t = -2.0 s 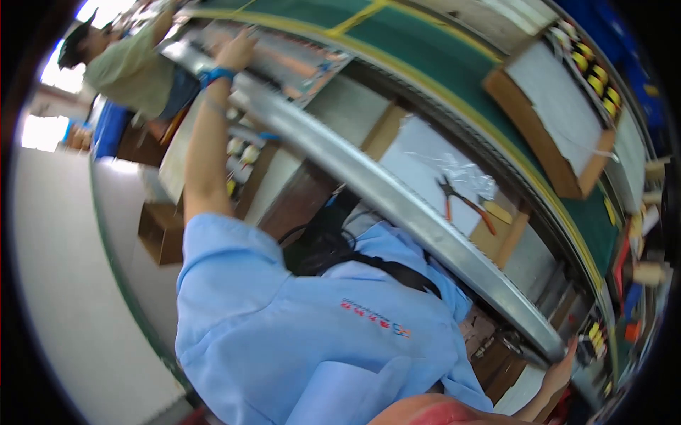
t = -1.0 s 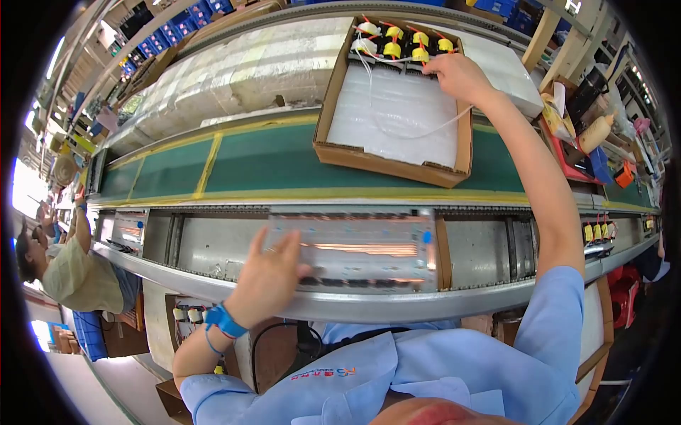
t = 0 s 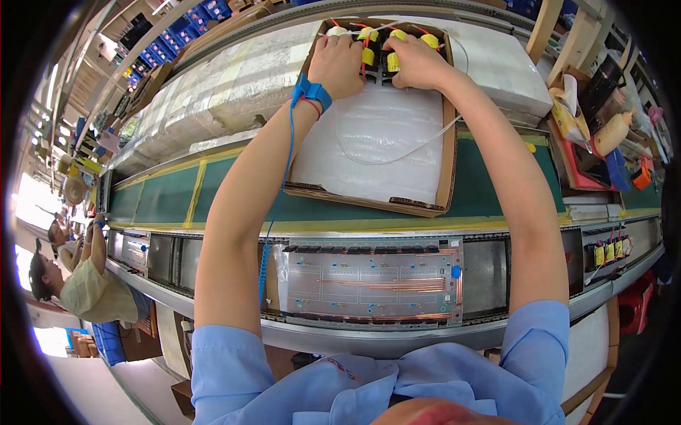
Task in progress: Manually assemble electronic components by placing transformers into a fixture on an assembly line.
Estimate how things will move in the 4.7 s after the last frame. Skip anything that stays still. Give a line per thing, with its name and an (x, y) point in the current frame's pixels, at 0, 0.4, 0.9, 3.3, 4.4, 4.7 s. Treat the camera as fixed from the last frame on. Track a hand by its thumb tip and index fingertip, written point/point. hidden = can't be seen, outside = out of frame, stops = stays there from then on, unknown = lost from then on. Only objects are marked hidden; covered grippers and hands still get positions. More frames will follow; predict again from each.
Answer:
yellow transformer with red leads: (367, 57) (368, 64) (287, 166) hidden (308, 279) (315, 279)
yellow transformer marked 321: (394, 63) (395, 62) (403, 59) (380, 282) (370, 283) (370, 284)
left hand: (357, 75)/(357, 48) (361, 70)/(375, 28) (287, 180)/(304, 123) unknown
right hand: (399, 81)/(388, 49) (398, 81)/(388, 50) (400, 72)/(409, 66) (401, 292)/(379, 257) (403, 308)/(403, 280) (401, 298)/(397, 266)

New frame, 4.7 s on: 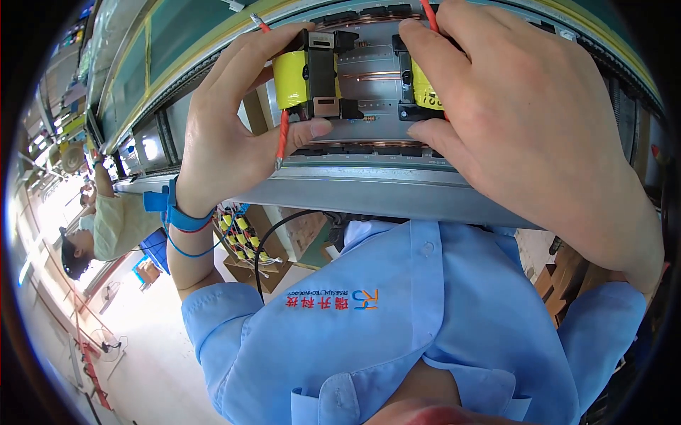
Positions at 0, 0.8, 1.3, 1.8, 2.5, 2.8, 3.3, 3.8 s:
yellow transformer with red leads: (309, 79) (363, 71) (373, 76) (410, 85) (396, 79) stops
yellow transformer marked 321: (426, 81) (437, 77) (440, 76) (491, 87) stops
left hand: (326, 128)/(305, 31) (336, 114)/(367, 27) (334, 105)/(371, 30) (381, 120)/(410, 33) outside outside unknown
right hand: (485, 114)/(476, 53) (452, 111)/(419, 30) (450, 107)/(428, 30) unknown

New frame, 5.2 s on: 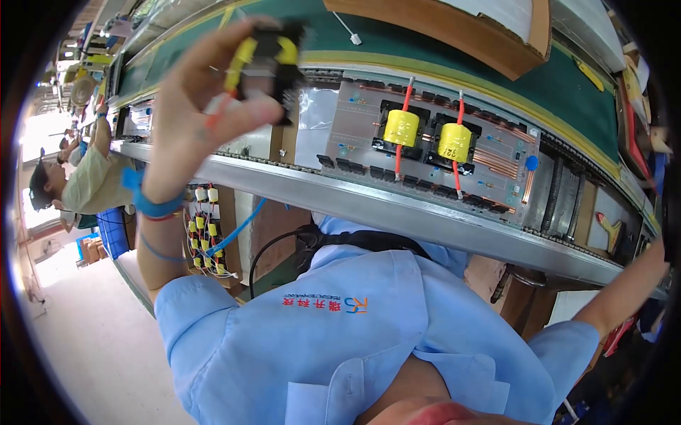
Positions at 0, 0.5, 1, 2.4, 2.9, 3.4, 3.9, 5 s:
yellow transformer with red leads: (264, 70) (308, 102) (341, 100) (368, 111) (367, 116) (362, 108) (364, 111) (365, 105)
white transformer with long white wires: hidden (609, 367) (593, 337) (517, 170) (515, 168) (595, 228) (545, 179) (516, 167)
left hand: (285, 97)/(274, 7) (318, 128)/(317, 65) (330, 132)/(345, 68) (340, 125)/(378, 85) (340, 128)/(379, 85) (348, 130)/(391, 90) (342, 132)/(391, 88) (340, 126)/(380, 86)

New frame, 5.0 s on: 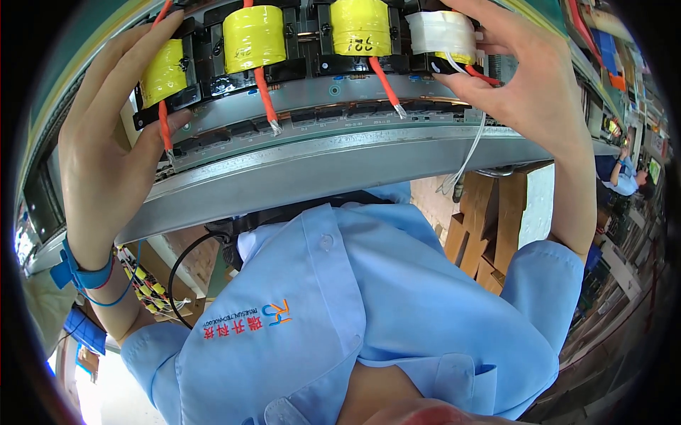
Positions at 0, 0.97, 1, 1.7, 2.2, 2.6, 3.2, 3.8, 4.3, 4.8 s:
yellow transformer with red leads: (164, 72) (154, 78) (160, 72) (154, 77) (155, 81) (154, 71) (148, 82) (143, 85) stops
left hand: (153, 122)/(164, 32) (151, 118)/(162, 36) (150, 112)/(163, 35) (161, 149)/(143, 96) (168, 153)/(147, 102) (152, 142)/(142, 92) (161, 154)/(139, 96) (175, 150)/(145, 119) (165, 76)/(153, 44) (176, 145)/(171, 112)
right hand: (451, 81)/(443, 2) (444, 85)/(431, 0) (446, 84)/(434, 1) (599, 129)/(597, 106) (474, 198)/(486, 162) (426, 199)/(403, 209) (507, 208)/(485, 179) (230, 18)/(165, 23) (239, 79)/(193, 76) (402, 33)/outside

